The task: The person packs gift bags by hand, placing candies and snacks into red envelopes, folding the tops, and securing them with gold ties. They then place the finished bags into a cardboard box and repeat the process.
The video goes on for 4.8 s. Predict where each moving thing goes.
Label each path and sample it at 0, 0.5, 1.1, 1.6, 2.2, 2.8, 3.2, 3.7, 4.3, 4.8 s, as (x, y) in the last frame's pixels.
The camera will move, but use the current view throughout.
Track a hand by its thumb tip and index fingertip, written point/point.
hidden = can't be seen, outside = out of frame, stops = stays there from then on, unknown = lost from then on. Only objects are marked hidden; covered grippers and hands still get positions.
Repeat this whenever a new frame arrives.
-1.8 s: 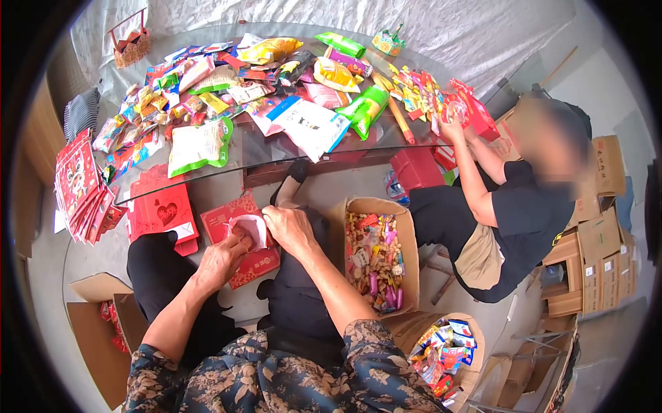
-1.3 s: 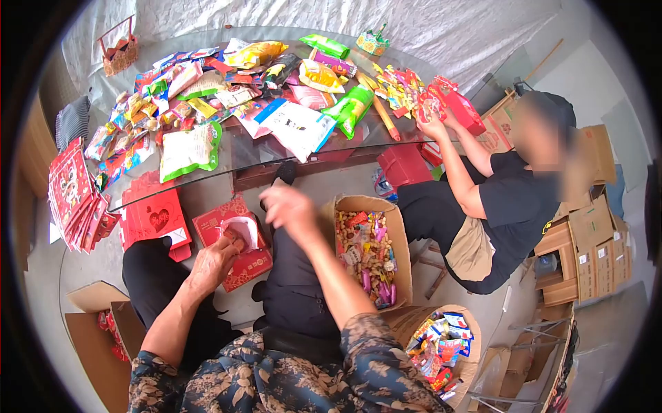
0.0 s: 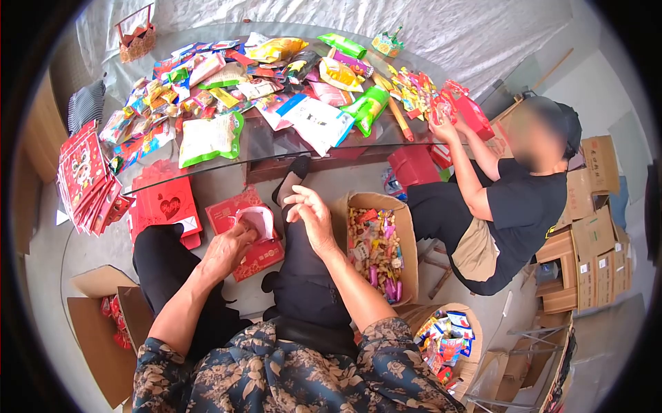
red gift bag with white lining: (255, 223) (256, 222) (256, 218) (253, 204) (247, 214) (246, 211) (241, 212) (240, 213) (234, 215) (236, 216)
white snack bag with green edges: (211, 139) (211, 139) (211, 139) (211, 139) (211, 139) (211, 139) (211, 139) (211, 139) (203, 133) (297, 84)
left hand: (247, 248)/(253, 240) (249, 248)/(256, 236) (253, 240)/(255, 237) (250, 226)/(252, 222) (248, 235)/(250, 233) (242, 239)/(248, 234) (238, 237)/(240, 231) stops
right hand: (298, 205)/(295, 188) (297, 207)/(293, 192) (303, 209)/(298, 195) (302, 209)/(297, 196) (295, 211)/(289, 199) (273, 196)/(279, 184) (262, 193)/(265, 193) (232, 162)/(228, 143) (221, 140)/(205, 122) (316, 91)/(307, 76)

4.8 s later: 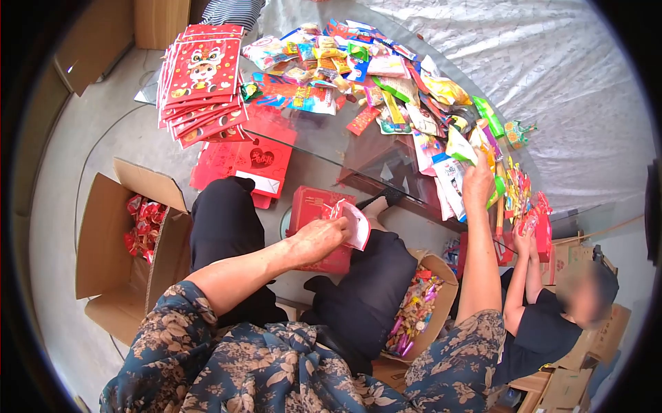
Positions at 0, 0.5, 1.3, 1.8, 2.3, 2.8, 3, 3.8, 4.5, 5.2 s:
white snack bag with green edges: (462, 148) (451, 154) (457, 160) stops
white and gold snack packet with red edge: (424, 119) (424, 119) (433, 108) (400, 206) (368, 217) (360, 222) (354, 231) hidden hidden hidden
right hand: (475, 167)/(476, 149) (452, 163)/(459, 147) (446, 112)/(450, 109) (424, 218)/(421, 218) (381, 229)/(381, 230) (369, 235)/(371, 236) (366, 238)/(371, 236) (365, 238)/(368, 240) (414, 168)/(415, 160) (414, 128)/(410, 108)

